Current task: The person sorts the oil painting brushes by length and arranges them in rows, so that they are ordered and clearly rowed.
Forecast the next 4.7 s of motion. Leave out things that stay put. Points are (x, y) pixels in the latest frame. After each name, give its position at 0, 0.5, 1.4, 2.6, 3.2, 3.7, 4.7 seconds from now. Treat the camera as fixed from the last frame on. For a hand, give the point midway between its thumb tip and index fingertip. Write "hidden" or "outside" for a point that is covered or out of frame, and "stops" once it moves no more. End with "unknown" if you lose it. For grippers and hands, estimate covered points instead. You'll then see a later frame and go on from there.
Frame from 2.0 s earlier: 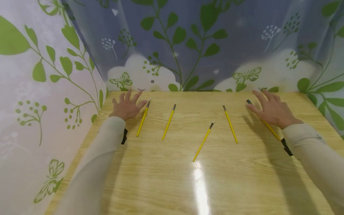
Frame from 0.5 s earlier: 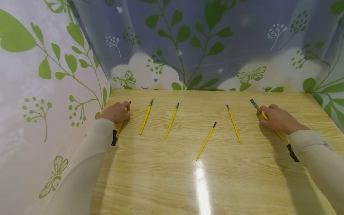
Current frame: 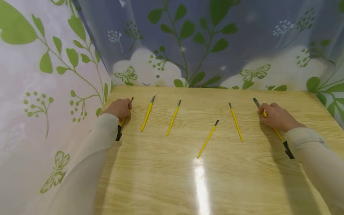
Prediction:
yellow brush with wide dark flat tip: (269, 119) (268, 119) (248, 114) (220, 110) (207, 112) (202, 116) (202, 117)
right hand: (257, 115) (256, 115) (239, 110) (214, 105) (202, 107) (198, 111) (206, 108)

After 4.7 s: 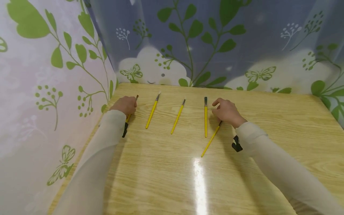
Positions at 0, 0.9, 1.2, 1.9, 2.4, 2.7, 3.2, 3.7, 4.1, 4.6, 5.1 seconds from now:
thin yellow brush with pointed tip: (241, 119) (241, 119) (241, 119) (241, 119) (241, 119) (244, 122) (250, 122) (270, 124) (276, 125) (276, 126) (273, 129)
right hand: (211, 108) (230, 115) (239, 114) (238, 113) (234, 116) (233, 117) (236, 117) (258, 118) (263, 121) (262, 121) (261, 117)

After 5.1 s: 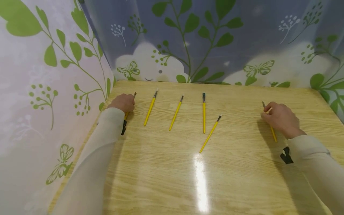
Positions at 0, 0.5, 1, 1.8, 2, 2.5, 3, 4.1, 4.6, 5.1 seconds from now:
thin yellow brush with small pale tip: (211, 134) (211, 134) (211, 134) (211, 134) (211, 135) (217, 136) (220, 133) (244, 122) (259, 119) (273, 120)
right hand: (260, 112) (248, 113) (228, 116) (211, 124) (210, 127) (211, 128) (211, 126) (236, 114) (250, 110) (263, 112)

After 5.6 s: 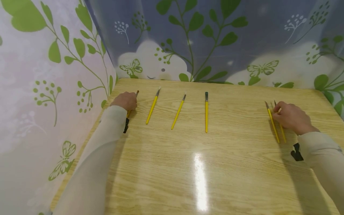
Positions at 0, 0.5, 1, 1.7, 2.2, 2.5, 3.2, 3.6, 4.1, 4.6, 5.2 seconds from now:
thin yellow brush with brown tip: (131, 109) (131, 110) (130, 110) (130, 109) (136, 105) (145, 104) (168, 109) (171, 111) stops
left hand: (138, 106) (138, 106) (138, 106) (138, 104) (142, 101) (151, 99) (172, 103) (176, 105) (176, 107) (176, 107) (167, 100)

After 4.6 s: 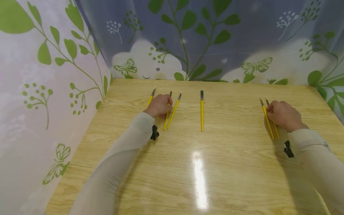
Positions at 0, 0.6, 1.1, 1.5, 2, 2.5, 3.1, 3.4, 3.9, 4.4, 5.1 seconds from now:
thin yellow brush with small pale tip: (174, 111) (174, 111) (174, 111) (174, 111) (174, 111) (174, 111) (174, 111) (174, 111) (174, 111) (178, 113) (195, 102)
thick yellow brush with white tip: (150, 102) (148, 105) (146, 108) (145, 106) (143, 106) (142, 106) (139, 108) (144, 107) stops
left hand: (172, 107) (162, 100) (152, 102) (152, 103) (153, 101) stops
right hand: (265, 112) (265, 111) (265, 111) (265, 112) (269, 100) (236, 90) (195, 97) (182, 103) (174, 107) (176, 108) (190, 99)

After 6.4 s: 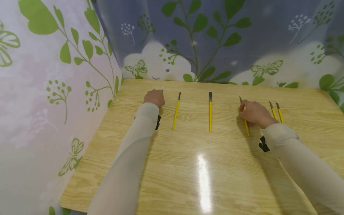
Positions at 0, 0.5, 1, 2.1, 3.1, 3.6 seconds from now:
thick yellow brush with white tip: (159, 106) (159, 105) (158, 105) (181, 105) (204, 110) (205, 110)
left hand: (162, 100) (162, 100) (162, 102) (185, 101) (206, 107) (207, 107)

